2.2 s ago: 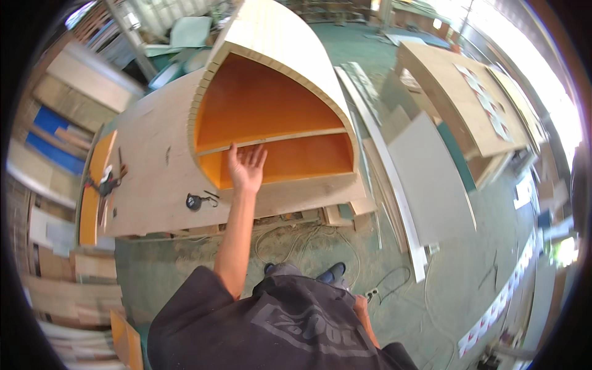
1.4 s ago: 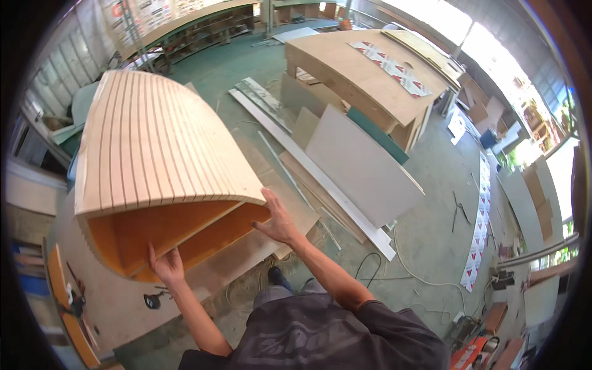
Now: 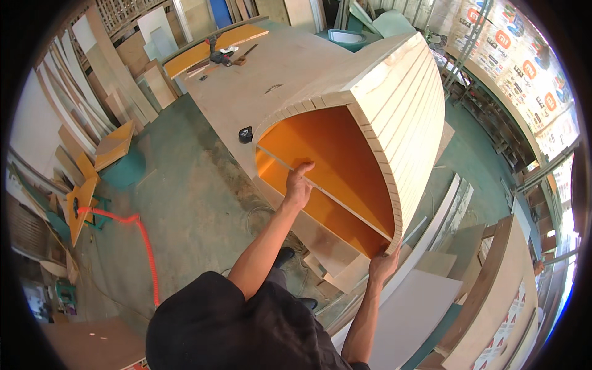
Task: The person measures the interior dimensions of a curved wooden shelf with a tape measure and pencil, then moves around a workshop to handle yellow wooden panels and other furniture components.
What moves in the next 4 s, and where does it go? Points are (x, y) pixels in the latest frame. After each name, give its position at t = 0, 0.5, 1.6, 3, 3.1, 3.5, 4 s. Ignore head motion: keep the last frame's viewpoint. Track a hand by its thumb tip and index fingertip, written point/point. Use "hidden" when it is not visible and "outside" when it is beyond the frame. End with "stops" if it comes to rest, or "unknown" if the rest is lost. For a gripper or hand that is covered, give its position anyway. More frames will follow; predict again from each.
curved wooden shelf with orange interior: (352, 153) (352, 153) (399, 104) (430, 95) stops
left hand: (310, 164)/(311, 157) (300, 163)/(300, 160) (353, 92)/(356, 94) (309, 168)/(313, 181) (300, 185)/(303, 199) (249, 176)/(248, 181) (189, 249)/(185, 250)
right hand: (385, 244)/(404, 234) (386, 247)/(393, 243) (421, 189)/(432, 184) (350, 292)/(348, 292) (326, 305)/(325, 305) (305, 294)/(304, 296) (255, 210)/(252, 217)

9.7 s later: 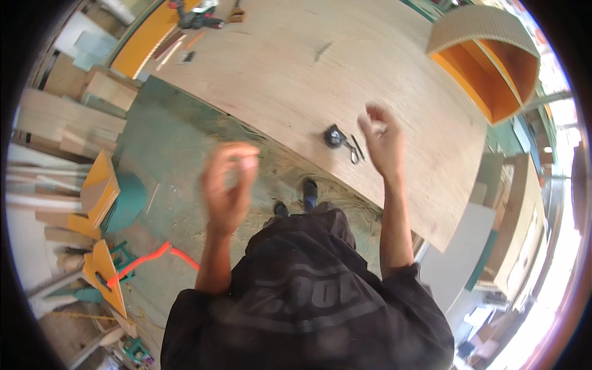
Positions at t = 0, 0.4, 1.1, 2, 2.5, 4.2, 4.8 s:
black tape measure: (334, 138) (334, 141) (272, 100) (218, 53) (195, 35) hidden hidden
dark pencil: (358, 147) (317, 121) (254, 87) hidden hidden hidden hidden
left hand: (245, 163)/(245, 159) (248, 238)/(242, 241) (205, 201)/(206, 206) (194, 195)/(200, 201) (189, 221)/(196, 222) (167, 330)/(170, 331) (146, 313)/(150, 313)
right hand: (365, 123)/(373, 112) (344, 153)/(351, 140) (273, 87)/(269, 90) (184, 37)/(188, 31) (200, 138)/(202, 136) (145, 245)/(146, 248) (133, 276)/(135, 277)

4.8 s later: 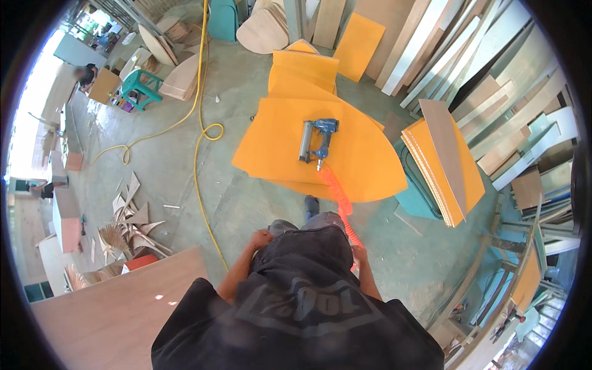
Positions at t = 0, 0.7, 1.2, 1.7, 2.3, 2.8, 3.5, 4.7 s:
yellow pointed-arch panel: (298, 49) (298, 49) (298, 49) (298, 49) (298, 49) (298, 49) (298, 49) (309, 58)
left hand: (268, 232)/(266, 234) (218, 205)/(219, 209) (180, 177)/(181, 180) (209, 130)/(209, 133) (255, 65)/(255, 67) (279, 67)/(282, 61) (274, 74)/(274, 72) (302, 58)/(309, 51)
right hand: (353, 246)/(350, 247) (326, 206)/(325, 209) (258, 196)/(257, 197) (266, 184)/(266, 187) (269, 121)/(269, 125) (218, 118)/(220, 122) (251, 85)/(252, 89) (282, 67)/(280, 76)

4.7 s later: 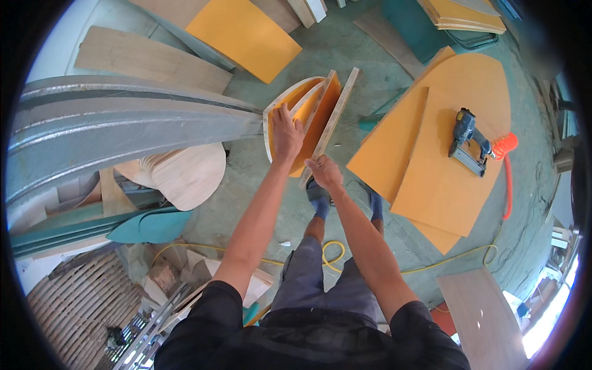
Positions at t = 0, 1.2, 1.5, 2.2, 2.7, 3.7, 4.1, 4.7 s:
yellow pointed-arch panel: (298, 109) (261, 202) (250, 234) (264, 258) (306, 266) (465, 361) (514, 330) (551, 300)
yellow rectangular panel: (331, 125) (330, 124) (325, 123) (315, 120) (315, 120) (315, 120) hidden hidden
yellow rectangular panel: (319, 116) (309, 119) (298, 122) hidden hidden hidden hidden hidden
left hand: (300, 122)/(284, 106) (238, 251)/(232, 240) (223, 297)/(215, 285) (232, 314)/(228, 303) (276, 310)/(283, 296) outside unknown
right hand: (307, 161)/(318, 165) (306, 162)/(318, 164) (301, 158)/(315, 161) (307, 179)/(312, 178) (381, 272)/(387, 270) (450, 368)/(448, 368) (493, 352)/(483, 357) (533, 323)/(526, 325)

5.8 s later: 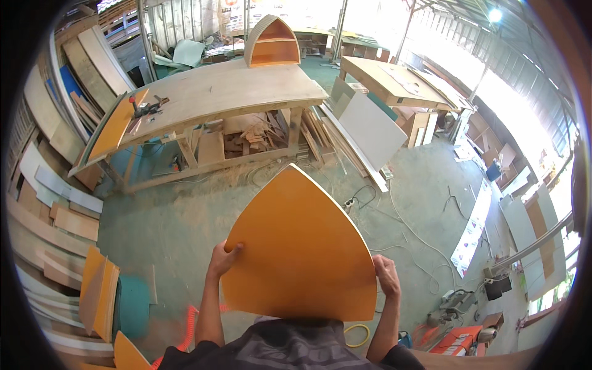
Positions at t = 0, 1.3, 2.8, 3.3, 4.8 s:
yellow pointed-arch panel: (298, 254) (305, 120) (295, 99) stops
left hand: (242, 244)/(242, 244) (281, 102)/(273, 112) (267, 93)/(260, 97) (269, 102)/(261, 99) (269, 101)/(262, 99)
right hand: (376, 256)/(370, 268) (346, 138)/(346, 147) (325, 102)/(329, 105) stops

